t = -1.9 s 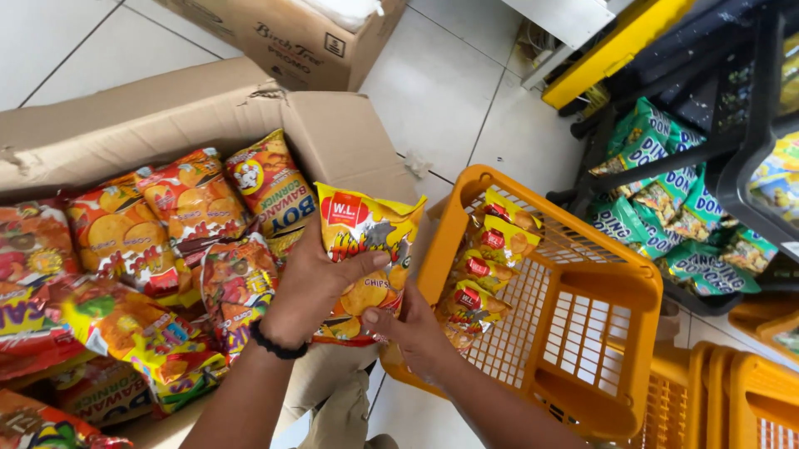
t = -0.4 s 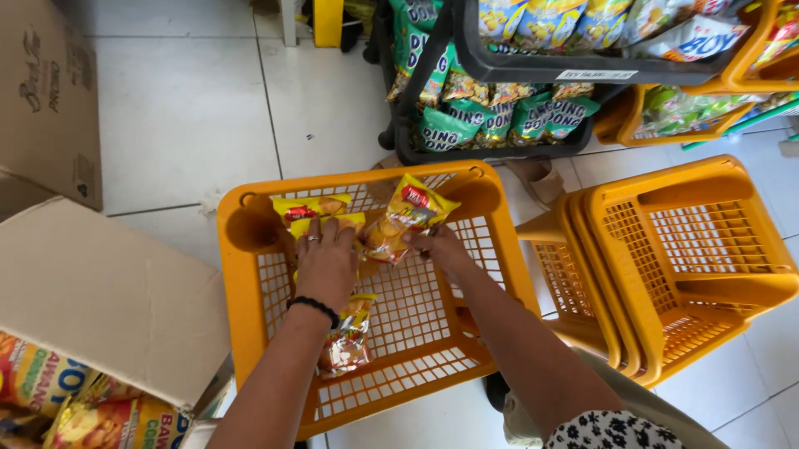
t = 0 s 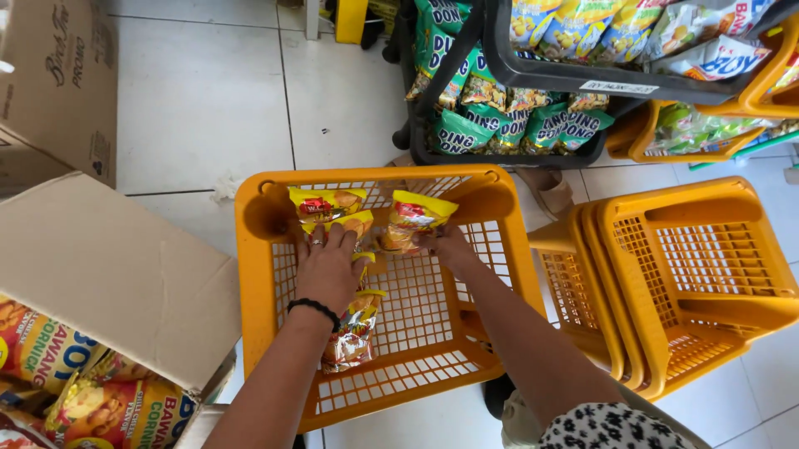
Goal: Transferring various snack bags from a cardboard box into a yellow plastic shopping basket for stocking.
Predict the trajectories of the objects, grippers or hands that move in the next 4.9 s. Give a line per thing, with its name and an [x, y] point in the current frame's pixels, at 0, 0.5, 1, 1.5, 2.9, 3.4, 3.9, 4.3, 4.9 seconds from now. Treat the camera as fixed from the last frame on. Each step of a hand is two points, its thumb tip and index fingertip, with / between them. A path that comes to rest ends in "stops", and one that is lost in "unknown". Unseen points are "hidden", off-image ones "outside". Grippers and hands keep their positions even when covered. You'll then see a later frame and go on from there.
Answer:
yellow W.L. chips bag: [416, 222] [404, 218] [406, 199] stops
yellow W.L. chips bag: outside outside outside outside [38, 402] [176, 333] [447, 225] [416, 238] [413, 232]
left hand: [365, 261]/[350, 236] [369, 267]/[355, 224] [287, 261]/[272, 248] outside outside [140, 356]/[94, 308] [387, 317]/[390, 266] [374, 305]/[390, 272] [374, 312]/[387, 275]
right hand: [414, 237]/[422, 227] [400, 233]/[410, 216] [364, 288]/[376, 264] outside [63, 420]/[46, 369] [196, 397]/[201, 327] [444, 255]/[451, 230] [415, 263]/[417, 241] [440, 253]/[458, 236]

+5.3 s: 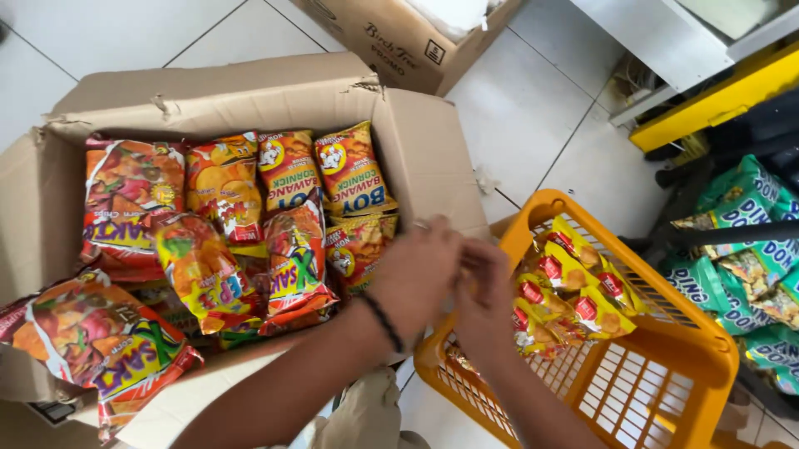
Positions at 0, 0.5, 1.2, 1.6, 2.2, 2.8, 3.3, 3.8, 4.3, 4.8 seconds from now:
yellow W.L. chips bag: [225, 190] [233, 178] [245, 166] [334, 220] [393, 219] [606, 350] [553, 350] [573, 339] [578, 350] [578, 350]
left hand: [444, 272]/[450, 248] [259, 230]/[265, 213] [217, 203]/[225, 176] [313, 237]/[302, 226] [381, 253]/[355, 213] [596, 359]/[594, 323] [545, 398]/[535, 351] [547, 410]/[541, 359] [552, 381]/[543, 374] [353, 295]/[329, 241]
right hand: [453, 276]/[465, 247] [307, 300]/[295, 257] [307, 299]/[310, 261] [321, 283]/[366, 213] [386, 255]/[395, 222] [577, 383]/[576, 353] [548, 376]/[560, 354] [549, 366]/[559, 348] [585, 360]/[612, 354] [391, 304]/[391, 282]

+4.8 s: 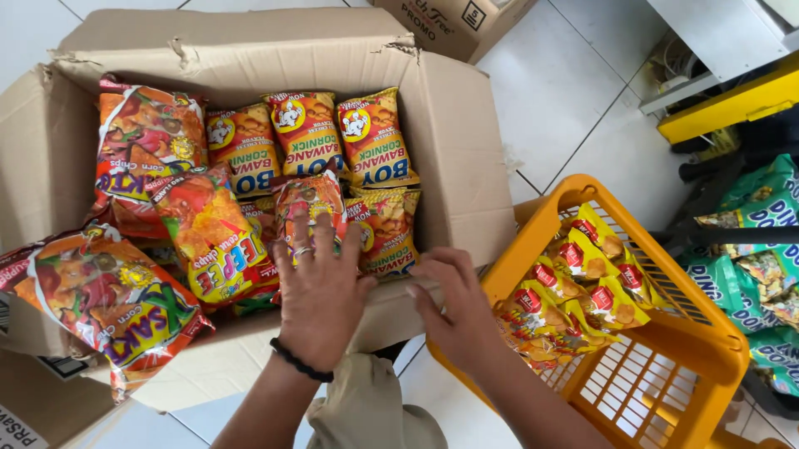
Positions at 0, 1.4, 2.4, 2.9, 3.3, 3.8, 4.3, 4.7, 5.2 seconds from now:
red-orange Sakto corn chips bag: [310, 215] [523, 287] [700, 356] [648, 330] [673, 327] [666, 310] [683, 311] [699, 307] [677, 312]
left hand: [374, 278]/[355, 221] [502, 305]/[514, 235] [613, 352]/[636, 321] [619, 330]/[638, 298] [603, 313]/[625, 289] [603, 311]/[629, 293] [602, 308]/[631, 289] [621, 315]/[646, 293] [580, 377]/[589, 375]
right hand: [414, 290]/[418, 269] [580, 322]/[554, 262] [708, 367]/[731, 365] [659, 339]/[678, 330] [683, 340]/[705, 330] [665, 324]/[685, 310] [700, 323]/[703, 308] [708, 316]/[730, 327] [638, 322]/[649, 325]

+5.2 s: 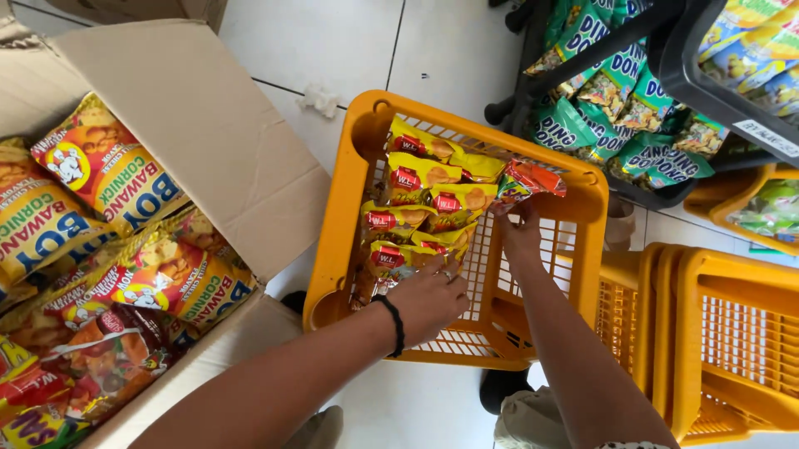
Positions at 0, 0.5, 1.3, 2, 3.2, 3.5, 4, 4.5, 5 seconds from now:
yellow W.L. chips bag: [446, 243] [446, 243] [449, 251] [445, 263] stops
Boy Bawang Cornick bag: [181, 277] [181, 277] [181, 277] [181, 277] [181, 277] [181, 252] [131, 237] [151, 252] hidden
left hand: [443, 310]/[453, 302] [416, 318]/[428, 307] [398, 324]/[417, 297] [405, 267]/[417, 229] [263, 255]/[255, 231] [145, 259]/[73, 222] [29, 243]/outside outside outside
right hand: [503, 209]/[515, 206] [506, 201]/[519, 192] [465, 261]/[449, 270] [496, 219]/[464, 215] [282, 268]/[280, 260] [146, 257]/[129, 251] [148, 262]/[130, 239] [159, 294]/[121, 240] [159, 346]/[152, 279]

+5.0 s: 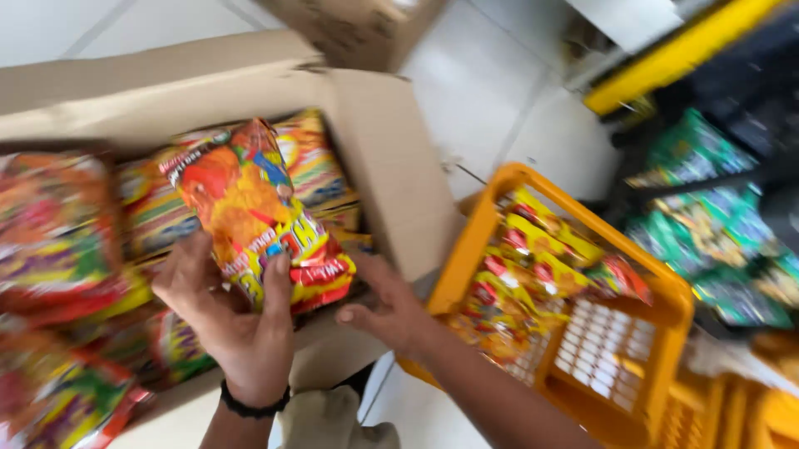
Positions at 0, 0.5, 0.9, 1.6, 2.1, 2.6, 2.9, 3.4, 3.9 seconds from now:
yellow-orange Eeple corn chips bag: [260, 215] [568, 286] [652, 313] [577, 294] [603, 288] stops
left hand: [283, 262]/[203, 239] [535, 319]/[559, 269] [603, 324]/[598, 298] [576, 307]/[579, 298] [540, 304]/[547, 300] [529, 349]/[544, 341] [485, 325]/[481, 313] [286, 262]/[243, 229] [308, 272]/[281, 232]
right hand: [336, 318]/[344, 264] [599, 336]/[621, 296] [673, 327]/[689, 303] [605, 307]/[606, 277] [570, 330]/[564, 303] [569, 327]/[570, 299] [519, 335]/[518, 310] [384, 261]/[372, 249] [384, 277]/[356, 258]

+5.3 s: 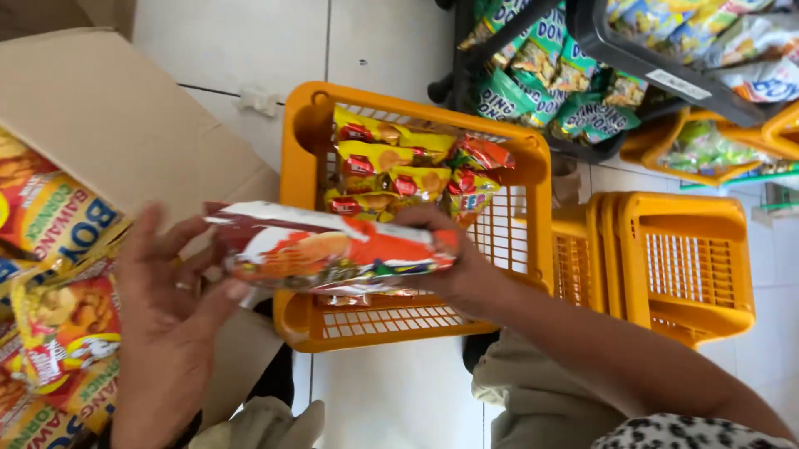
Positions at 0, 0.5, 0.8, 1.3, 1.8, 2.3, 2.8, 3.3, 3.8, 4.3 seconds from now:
red-orange Sakto corn chips bag: [335, 249] [488, 197] [499, 241] [474, 243] [454, 230] [454, 221] [455, 237] stops
red-orange Sakto corn chips bag: outside outside outside outside outside outside outside outside outside [68, 349]
left hand: [240, 287]/[167, 215] [451, 207]/[438, 192] [455, 285]/[437, 262] [445, 295]/[442, 273] [444, 308]/[449, 270] [442, 308]/[451, 266] [465, 309]/[457, 304] [322, 315]/[315, 307] outside outside
right hand: [397, 285]/[397, 226] [535, 205]/[532, 171] [525, 234]/[517, 206] [488, 239]/[483, 218] [465, 224]/[456, 197] [472, 228]/[463, 219] [466, 228]/[467, 217] [349, 305]/[329, 283] [143, 350]/[121, 353] [112, 345]/[86, 301]

